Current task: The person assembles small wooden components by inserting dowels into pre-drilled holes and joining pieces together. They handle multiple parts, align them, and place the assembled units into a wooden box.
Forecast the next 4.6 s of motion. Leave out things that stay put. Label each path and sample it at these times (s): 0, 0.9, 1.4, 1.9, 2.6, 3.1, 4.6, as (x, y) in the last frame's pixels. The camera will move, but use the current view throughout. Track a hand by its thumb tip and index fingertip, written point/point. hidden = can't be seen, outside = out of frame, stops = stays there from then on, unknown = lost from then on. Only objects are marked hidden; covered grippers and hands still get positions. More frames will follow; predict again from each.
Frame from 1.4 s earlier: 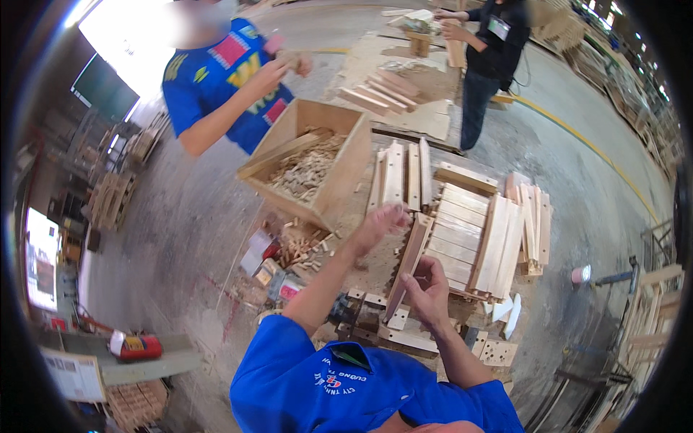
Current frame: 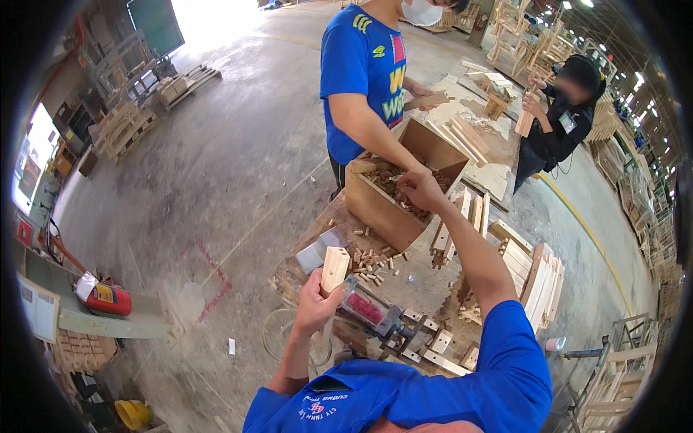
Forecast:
wooden rail with dowels: (335, 271) (400, 288) (406, 301) (412, 307) (397, 288) (412, 294) (426, 309)
small wooden dowel: hidden (442, 269) (442, 294) (446, 299) (419, 270) (438, 276) (466, 298)
left hand: (343, 286)/(335, 274) (408, 312)/(397, 286) (410, 322)/(403, 300) (412, 326)/(407, 304) (403, 305)/(396, 284) (415, 309)/(409, 288) (429, 318)/(430, 296)
right hand: (400, 189)/(395, 185) (444, 276)/(444, 266) (450, 299)/(449, 292) (452, 301)/(450, 295) (465, 278)/(458, 273) (460, 290)/(463, 283) (466, 308)/(471, 304)

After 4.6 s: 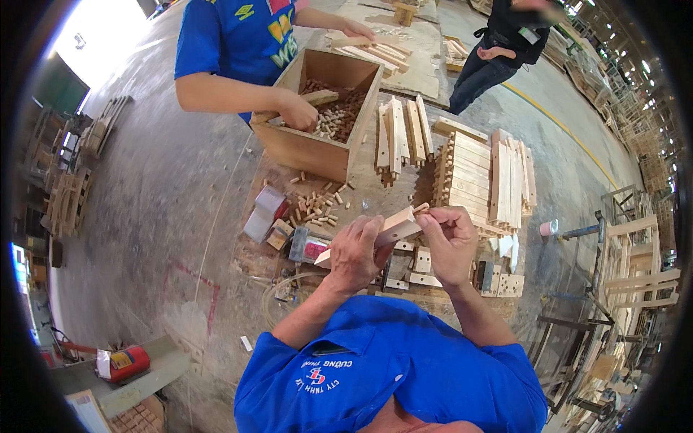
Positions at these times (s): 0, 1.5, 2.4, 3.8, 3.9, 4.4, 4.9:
wooden rail with dowels: (381, 234) (457, 217) (501, 265) (481, 281) (484, 280) (479, 269) (442, 271)
wooden rail with dowels: hidden (396, 144) (444, 212) (475, 269) (478, 269) (476, 259) (444, 261)
left hand: (391, 243)/(381, 218) (409, 146)/(407, 154) (449, 198)/(456, 200) (475, 281)/(478, 273) (479, 281)/(483, 272) (472, 283)/(479, 249) (441, 275)/(444, 254)
right hand: (424, 219)/(430, 213) (445, 243)/(452, 231) (489, 287)/(486, 276) (467, 296)/(478, 285) (469, 295)/(479, 284) (454, 297)/(459, 287) (473, 301)/(472, 294)

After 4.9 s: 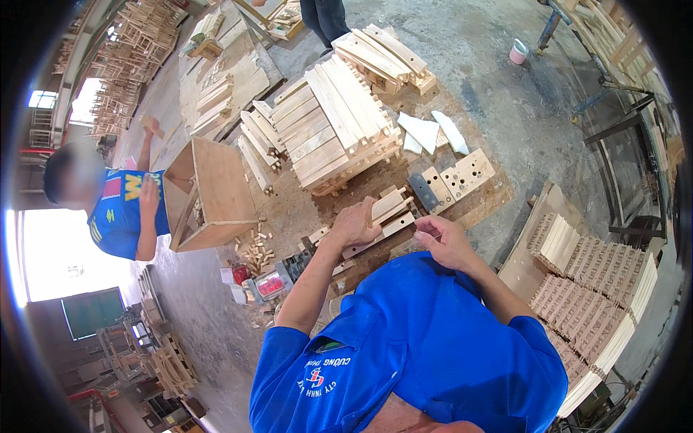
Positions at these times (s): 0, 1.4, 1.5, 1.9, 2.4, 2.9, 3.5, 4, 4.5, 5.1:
wooden rail with dowels: (381, 220) (377, 231) (375, 230) (375, 231) (378, 230) (377, 230) (373, 228) (331, 188) (338, 104) (317, 111)
wooden rail with dowels: (376, 210) (371, 221) (371, 222) (372, 222) (374, 222) (373, 221) (369, 220) (324, 186) (323, 112) (309, 119)
left hand: (379, 227)/(374, 202) (253, 314)/(249, 315) (265, 311)/(264, 312) (264, 315)/(263, 316) (263, 308)/(264, 312) (260, 312)/(261, 314) (265, 308)/(263, 309) (258, 277)/(252, 274) (279, 246)/(272, 239) (280, 206)/(275, 198)
right hand: (417, 236)/(418, 224) (376, 234)/(356, 213) (375, 232)/(357, 211) (373, 230)/(356, 209) (372, 232)/(356, 210) (374, 236)/(357, 209) (383, 225)/(370, 212) (337, 191)/(331, 179) (325, 90)/(313, 100) (306, 123)/(326, 98)

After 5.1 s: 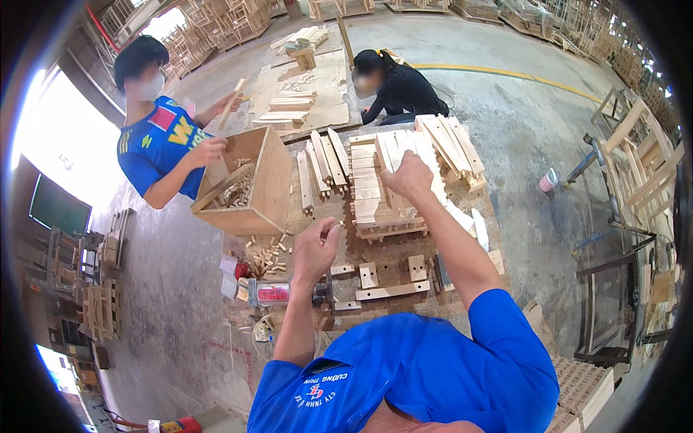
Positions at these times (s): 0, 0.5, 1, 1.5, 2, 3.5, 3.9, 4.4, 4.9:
wooden rail with dowels: (394, 168) (392, 173) (401, 175) stops
wooden rail with dowels: (384, 170) (381, 174) (389, 175) stops
wooden rail with dowels: (317, 168) (317, 168) (317, 168) (317, 168) (315, 163) (304, 194) (383, 220) (468, 283) (472, 280)
wooden rail with dowels: (322, 156) (322, 156) (322, 156) (322, 156) (322, 156) (309, 193) (395, 222) (469, 290) (473, 285)
left hand: (337, 228)/(332, 219) (377, 172)/(368, 172) (404, 178)/(394, 177) (396, 175)/(387, 178) (334, 166)/(314, 173) (306, 218)/(307, 221) (366, 270)/(376, 238) (430, 311)/(443, 293) (437, 310)/(454, 289)
right hand: (384, 173)/(407, 161) (411, 163)/(430, 157) (427, 178)/(436, 177) (444, 181)/(448, 178) (472, 226)/(472, 223) (448, 301)/(453, 294) (402, 272)/(405, 250) (464, 296)/(464, 293) (463, 301)/(472, 289)

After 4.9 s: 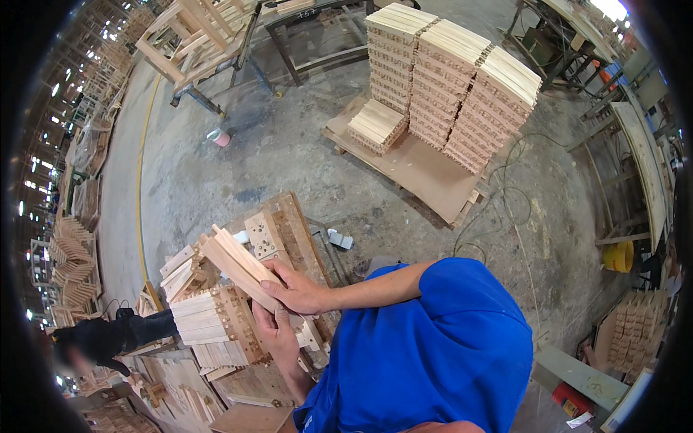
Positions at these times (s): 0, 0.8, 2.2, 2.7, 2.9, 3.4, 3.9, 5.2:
wooden rail with dowels: (245, 277) (251, 300) (248, 310) (248, 311) (249, 309) (241, 309) (228, 332) (239, 352)
wooden rail with dowels: (256, 267) (254, 287) (250, 297) (250, 297) (250, 296) (242, 296) (224, 319) (231, 342)
left hand: (280, 304)/(262, 287) (258, 311)/(247, 300) (248, 309)/(232, 298) (248, 310)/(233, 299) (248, 309)/(234, 298) (256, 302)/(240, 292) (236, 323)/(223, 315) (240, 337)/(234, 341)
right hand: (262, 285)/(257, 269) (263, 307)/(248, 283) (269, 313)/(252, 291) (269, 314)/(251, 293) (270, 313)/(252, 291) (277, 303)/(259, 287) (260, 314)/(241, 299) (262, 328)/(236, 327)

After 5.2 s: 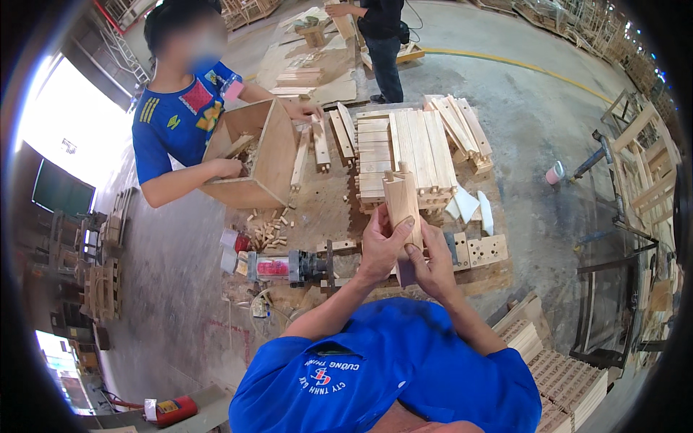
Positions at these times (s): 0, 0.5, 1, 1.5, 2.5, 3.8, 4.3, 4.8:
wooden rail with dowels: (397, 222) (360, 237) (386, 258) (395, 261) (396, 262) (388, 245) (388, 245) (393, 259)
wooden rail with dowels: (413, 219) (368, 228) (387, 250) (394, 251) stops
left hand: (409, 220)/(401, 203) (365, 236)/(360, 228) (309, 257)/(310, 250) (239, 272)/(234, 270) (240, 286)/(241, 293) (320, 254)/(314, 252) (304, 255)/(300, 253) (249, 283)/(248, 284)
right hand: (412, 248)/(419, 216) (380, 265)/(387, 233) (391, 265)/(384, 248) (391, 278)/(387, 245) (390, 265)/(387, 245) (382, 273)/(380, 238) (381, 271)/(378, 237) (396, 263)/(396, 252)

